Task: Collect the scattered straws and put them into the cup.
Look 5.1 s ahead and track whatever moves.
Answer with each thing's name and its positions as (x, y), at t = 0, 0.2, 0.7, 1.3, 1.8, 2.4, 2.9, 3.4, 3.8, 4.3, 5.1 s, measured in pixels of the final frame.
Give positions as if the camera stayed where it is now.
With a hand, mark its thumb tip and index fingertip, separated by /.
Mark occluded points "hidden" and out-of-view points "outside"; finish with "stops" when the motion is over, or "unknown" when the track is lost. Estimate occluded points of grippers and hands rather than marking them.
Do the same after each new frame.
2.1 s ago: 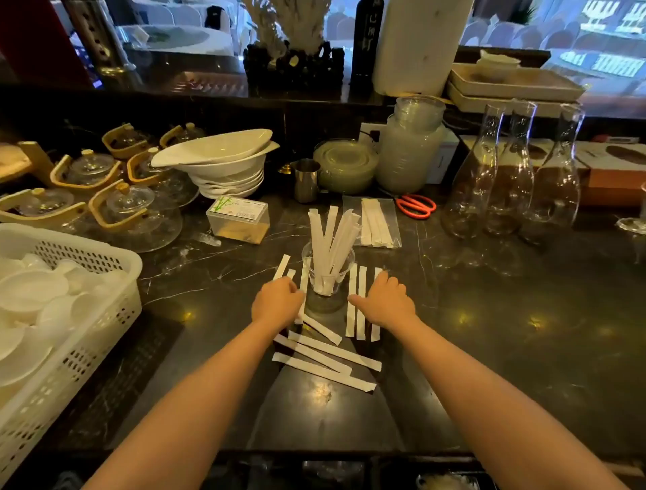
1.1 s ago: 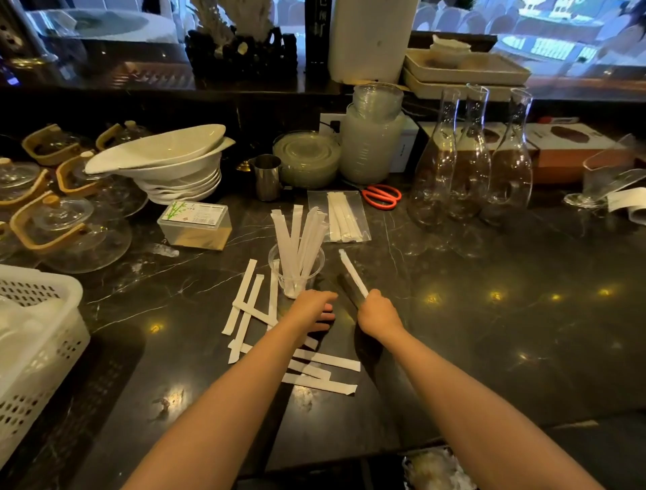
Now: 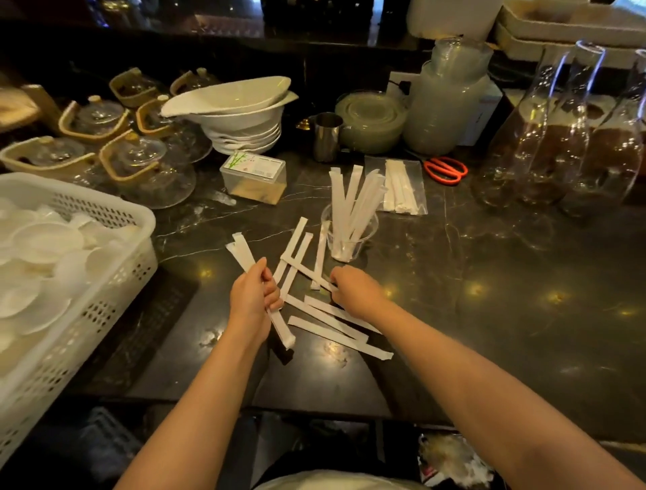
bunch of paper-wrapped straws: (261, 292) (257, 298) (265, 308) (265, 311) (262, 293) (259, 258) (232, 249) (221, 269) (222, 268) (233, 264) (300, 220)
bunch of paper-wrapped straws: (331, 321) (331, 321) (335, 323) (345, 310) (330, 289) (259, 251) hidden hidden hidden hidden hidden
bunch of paper-wrapped straws: (297, 261) (297, 261) (297, 261) (297, 261) (297, 261) (297, 261) (297, 261) (285, 249) (295, 248) (289, 242) (308, 190)
left hand: (265, 259)/(269, 276) (260, 265)/(265, 282) (270, 277)/(273, 295) (270, 282)/(272, 296) (268, 259)/(269, 269) (284, 231)/(286, 238) (238, 223)/(246, 237) (230, 234)/(233, 254) (233, 236)/(233, 256) (248, 236)/(243, 252) (335, 224)/(322, 207)
right hand: (335, 289)/(334, 285) (348, 298)/(345, 296) (338, 348)/(347, 312) (355, 321)/(351, 317) (336, 295)/(342, 302) (267, 249)/(268, 262) (294, 248)/(296, 236) (273, 257)/(296, 236) (297, 261)/(300, 237) (301, 262)/(299, 246) (304, 223)/(299, 222)

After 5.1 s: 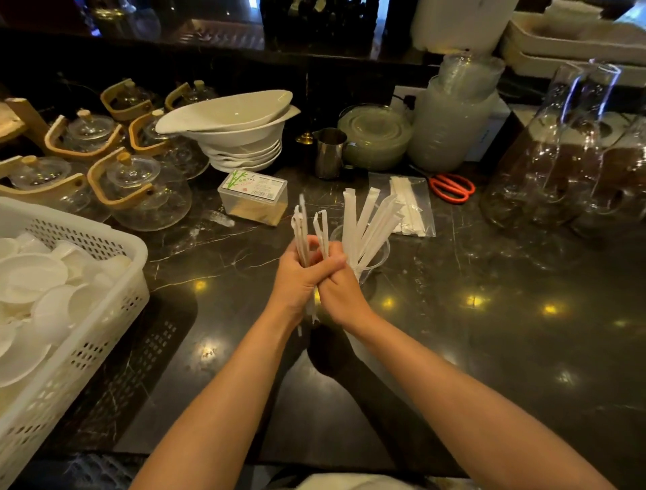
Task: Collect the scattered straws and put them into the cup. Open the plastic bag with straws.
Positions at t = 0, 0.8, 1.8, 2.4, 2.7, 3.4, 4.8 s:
bunch of paper-wrapped straws: (305, 255) (309, 265) (332, 259) (360, 210) (353, 224) stops
left hand: (342, 257)/(328, 239) (343, 261)/(336, 267) (351, 256)/(357, 229) (375, 199)/(379, 189) (363, 214)/(362, 205) (374, 173)/(378, 158) (380, 194)/(383, 196)
right hand: (308, 257)/(303, 255) (303, 288)/(298, 257) (316, 269)/(303, 262) (348, 219)/(338, 215) (341, 220)/(336, 216) (363, 188)/(367, 169) (409, 204)/(412, 201)

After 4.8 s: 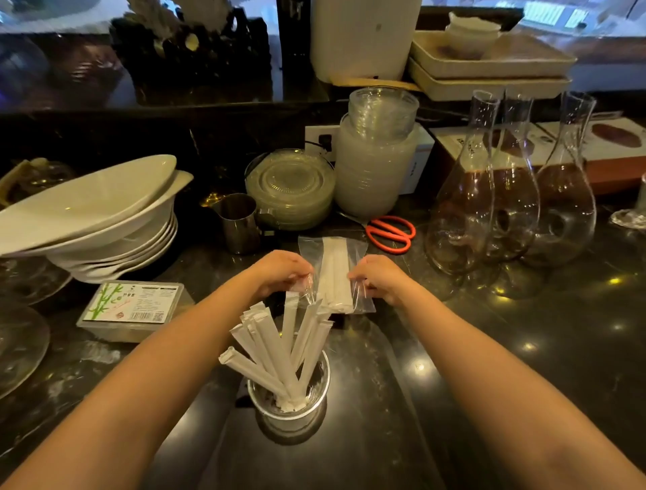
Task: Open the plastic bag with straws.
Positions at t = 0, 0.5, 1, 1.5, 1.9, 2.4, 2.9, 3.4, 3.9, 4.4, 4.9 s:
clear plastic zip bag: (334, 274) (328, 232) (279, 443) outside outside outside outside outside outside outside outside
small bundle of white wrapped straws: (335, 274) (329, 227) (286, 411) outside outside outside outside outside outside outside outside
left hand: (312, 270)/(316, 273) (300, 235)/(294, 223) (241, 364)/(259, 361) (243, 458)/(259, 459) (223, 483)/outside outside outside outside outside outside (249, 461)/outside
right hand: (348, 276)/(351, 274) (351, 245)/(377, 238) (324, 374)/(337, 323) (283, 459)/(297, 484) outside outside outside outside outside outside (273, 467)/outside

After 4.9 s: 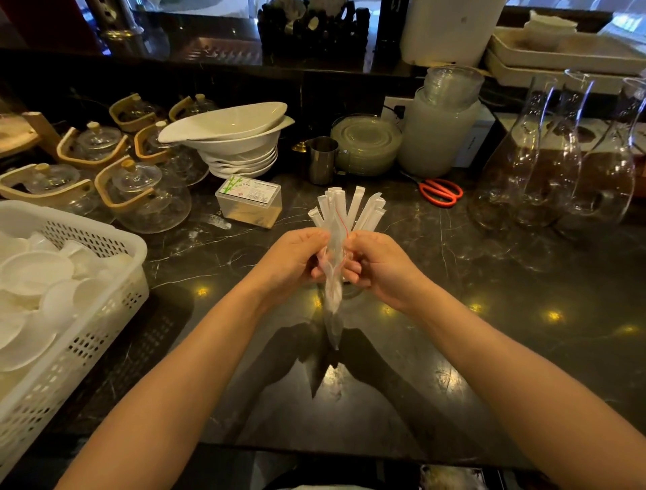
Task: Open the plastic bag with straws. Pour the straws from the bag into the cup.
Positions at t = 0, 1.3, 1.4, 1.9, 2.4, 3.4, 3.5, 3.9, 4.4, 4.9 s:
clear plastic zip bag: (333, 283) (353, 251) (358, 245) (356, 184) (295, 170) (349, 155) (349, 154) (354, 156) (352, 145) (348, 132)
small bundle of white wrapped straws: (333, 295) (342, 278) (342, 270) (341, 204) (289, 186) (340, 173) (340, 173) (350, 186) (362, 224) (362, 224)
left hand: (331, 233)/(336, 258) (353, 221)/(346, 230) (368, 213)/(361, 224) (301, 241)/(276, 213) (298, 174)/(307, 167) (353, 174)/(354, 163) (355, 174)/(353, 163) (343, 182)/(355, 170) (340, 170)/(355, 168) (332, 144)/(339, 139)
right hand: (341, 245)/(349, 260) (314, 304)/(335, 254) (326, 278)/(333, 257) (348, 201)/(343, 192) (312, 211)/(312, 187) (360, 222)/(364, 196) (362, 221)/(369, 193) (393, 216)/(390, 209) (384, 199)/(388, 197) (378, 191)/(374, 191)

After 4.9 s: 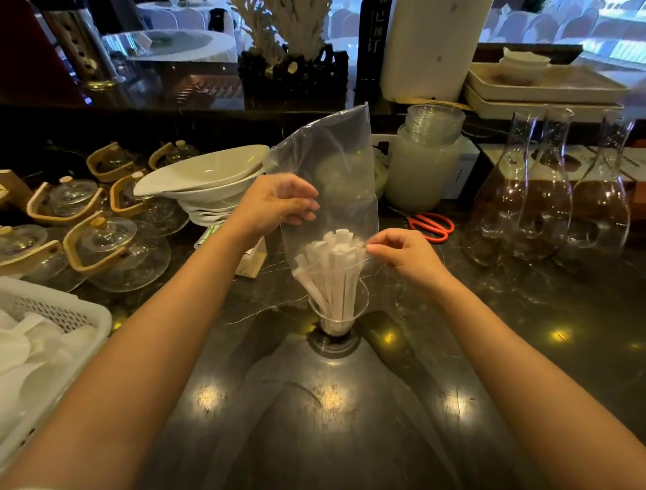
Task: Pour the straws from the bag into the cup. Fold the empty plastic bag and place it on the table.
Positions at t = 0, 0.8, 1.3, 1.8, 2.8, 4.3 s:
clear plastic zip bag: (327, 187) (335, 128) (372, 155) (451, 195) (409, 207) (377, 244)
left hand: (311, 200)/(318, 195) (303, 157)/(309, 159) (345, 153)/(343, 154) (413, 134)/(422, 139) (368, 175)/(375, 169) (356, 231)/(355, 219)
right hand: (364, 245)/(359, 246) (379, 185)/(389, 171) (398, 200)/(420, 141) (448, 149)/(458, 151) (436, 198)/(435, 191) (386, 252)/(395, 232)

